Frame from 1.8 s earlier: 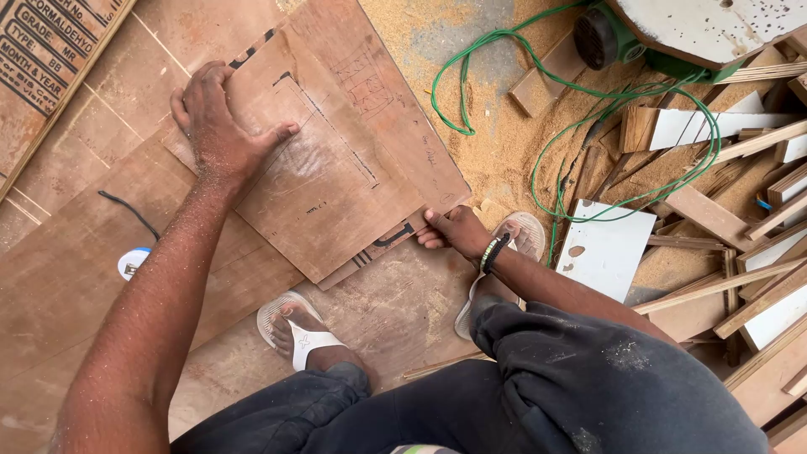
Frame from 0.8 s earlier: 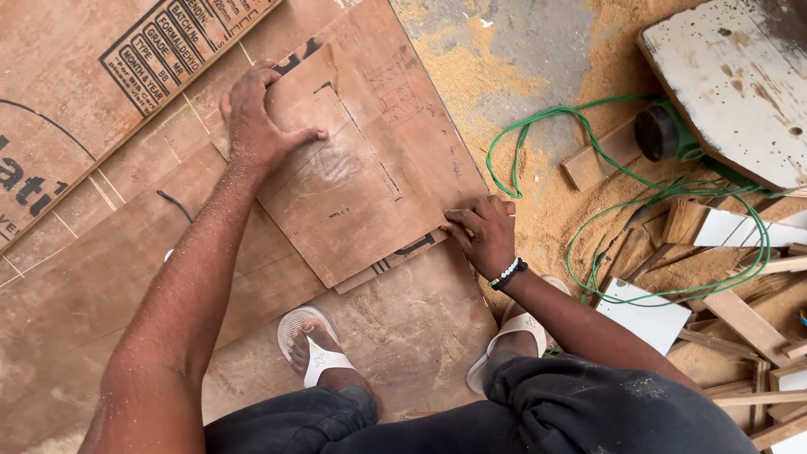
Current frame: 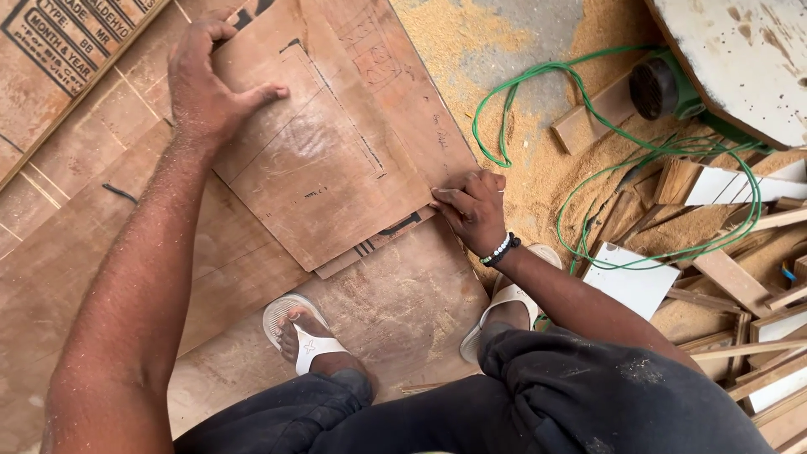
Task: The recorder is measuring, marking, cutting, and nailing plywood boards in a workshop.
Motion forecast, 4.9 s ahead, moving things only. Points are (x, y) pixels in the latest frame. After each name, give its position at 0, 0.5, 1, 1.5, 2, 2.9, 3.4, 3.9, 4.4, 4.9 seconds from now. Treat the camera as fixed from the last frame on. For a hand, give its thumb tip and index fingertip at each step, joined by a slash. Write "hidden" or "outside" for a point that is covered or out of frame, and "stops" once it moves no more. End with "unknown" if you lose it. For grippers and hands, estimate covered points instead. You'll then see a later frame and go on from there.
small plywood panel with pen marks: (315, 136) (319, 132) (322, 139) (320, 143) (320, 143) (318, 143) (324, 141) (324, 138) (327, 139) (332, 141)
left hand: (287, 97)/(233, 43) (282, 91)/(231, 37) (289, 95)/(237, 42) (293, 93)/(237, 38) (280, 91)/(235, 44) (276, 85)/(240, 45) (269, 81)/(239, 48) (267, 79)/(239, 46) (272, 78)/(240, 44) (275, 88)/(231, 48)
right hand: (433, 205)/(435, 195) (436, 201)/(439, 193) (440, 203)/(444, 189) (439, 205)/(444, 189) (442, 204)/(446, 190) (442, 201)/(445, 187) (441, 201)/(445, 189) (443, 201)/(448, 189) (445, 201)/(448, 189) (452, 204)/(455, 190)

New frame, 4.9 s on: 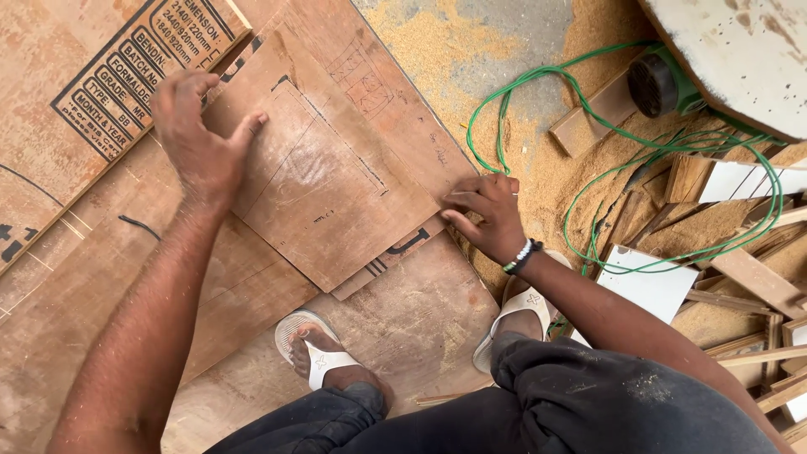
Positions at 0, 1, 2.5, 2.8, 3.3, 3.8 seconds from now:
green circular saw with wooden base: (719, 66) (719, 66) (716, 194) (565, 224) (543, 217) (540, 213)
left hand: (266, 118)/(221, 85) (301, 127)/(257, 78) (297, 135)/(256, 88) (296, 136)/(255, 85) (294, 135)/(252, 86) (286, 137)/(270, 92)
right hand: (445, 216)/(446, 202) outside outside/(732, 213) (618, 278)/(582, 279) (594, 291)/(569, 289) (591, 280)/(568, 289)

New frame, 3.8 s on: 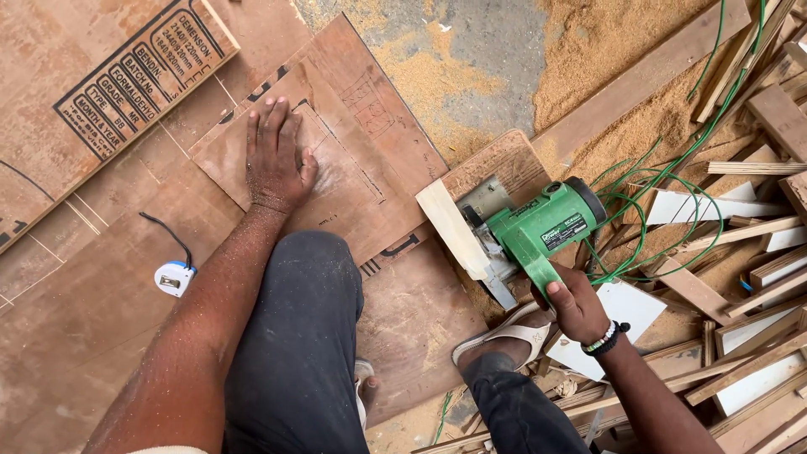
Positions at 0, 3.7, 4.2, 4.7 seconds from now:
small plywood panel with pen marks: (322, 170) hidden hidden (280, 99)
green circular saw with wooden base: (517, 227) hidden hidden (517, 63)
right hand: (555, 283)/(538, 293) outside outside outside

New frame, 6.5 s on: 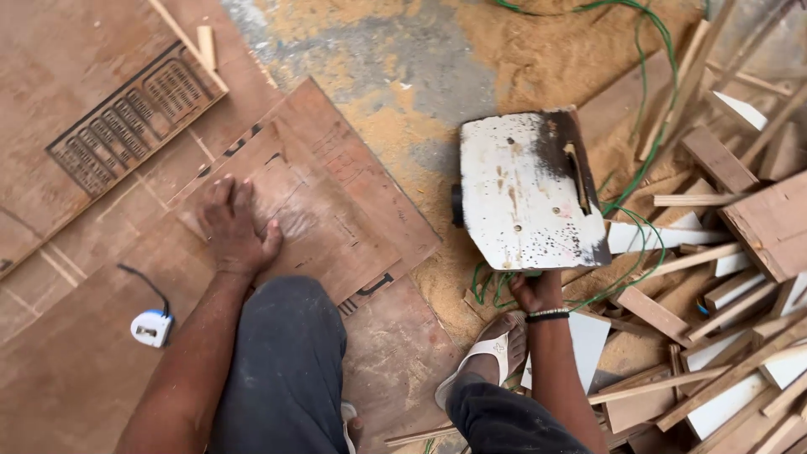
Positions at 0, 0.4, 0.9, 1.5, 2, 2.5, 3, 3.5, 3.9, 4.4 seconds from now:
small plywood panel with pen marks: (300, 217) (297, 217) (294, 219) (292, 218) (272, 211) (272, 211) (272, 211) (293, 213) (295, 212) (290, 220)
green circular saw with wooden base: (530, 195) (556, 164) (515, 167) (727, 84) (796, 170) (708, 187) (481, 246) (479, 252) (477, 246) (448, 213)
green power cord: (624, 221) (624, 221) (624, 221) (624, 221) (624, 221) (629, 348) (616, 259) stops
left hand: (275, 220)/(248, 180) (274, 222)/(247, 180) (274, 221)/(247, 179) (272, 220)/(245, 179) (438, 194)/(428, 138) outside/(627, 440) (224, 170)/(193, 155) (218, 157)/(213, 161) stops
right hand: (548, 247)/(531, 238) (586, 203)/(585, 185) (623, 173)/(546, 197) outside/(805, 127) outside outside/(734, 275) (519, 300)/(509, 300) (523, 320)/(507, 318) (519, 315)/(501, 311) (485, 270)/(469, 274)

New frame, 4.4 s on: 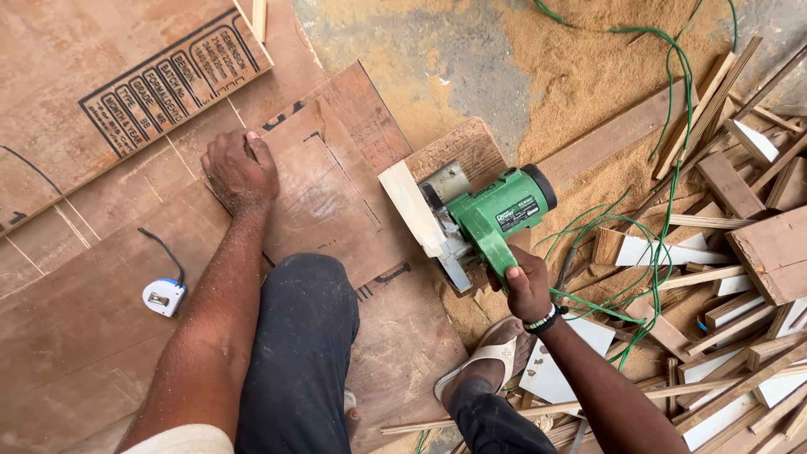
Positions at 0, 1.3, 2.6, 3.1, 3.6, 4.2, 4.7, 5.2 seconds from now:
small plywood panel with pen marks: (322, 202) (311, 199) (317, 210) (315, 214) (311, 223) (310, 231) (314, 223) (318, 221)
green circular saw with wooden base: (473, 212) (378, 27) (566, 130) stops
left hand: (251, 135)/(247, 137) (251, 139)/(246, 136) (279, 130)/(252, 107) (288, 147)/(258, 115) (277, 178)/(230, 150) (271, 186)/(227, 154) (266, 187)/(230, 156) (264, 188)/(231, 156)
right hand: (513, 268)/(492, 272) (379, 24)/(389, 41) (471, 365)/(476, 342) (385, 249)/(416, 209) (383, 261)/(415, 216) (393, 261)/(416, 219) (413, 245)/(412, 225) (420, 248)/(421, 239)

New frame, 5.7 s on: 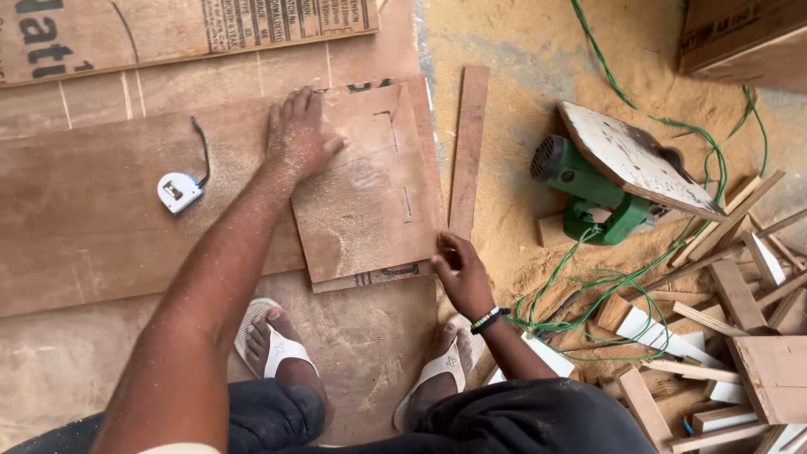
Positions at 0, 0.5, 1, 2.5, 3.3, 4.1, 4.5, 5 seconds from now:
small plywood panel with pen marks: (363, 183) (387, 243) (461, 25) hidden hidden hidden hidden hidden
plywood board printed GOLD PLUS: (431, 164) (431, 164) (431, 164) (349, 125) (285, 182) stops
white and blue tape measure: (179, 192) (179, 192) (179, 192) hidden (280, 314) (403, 225) stops
left hand: (341, 142)/(314, 93) (359, 211)/(319, 162) (277, 129)/(266, 134) (166, 370)/(119, 384) (273, 299)/(296, 306) (198, 270)/(200, 271) stops
right hand: (436, 258)/(451, 230) (462, 283)/(454, 287) (533, 141)/(516, 136) (391, 95)/(402, 97) (254, 331)/(259, 287) (395, 228)/(411, 227) (402, 227)/(417, 225) (403, 226)/(411, 226)

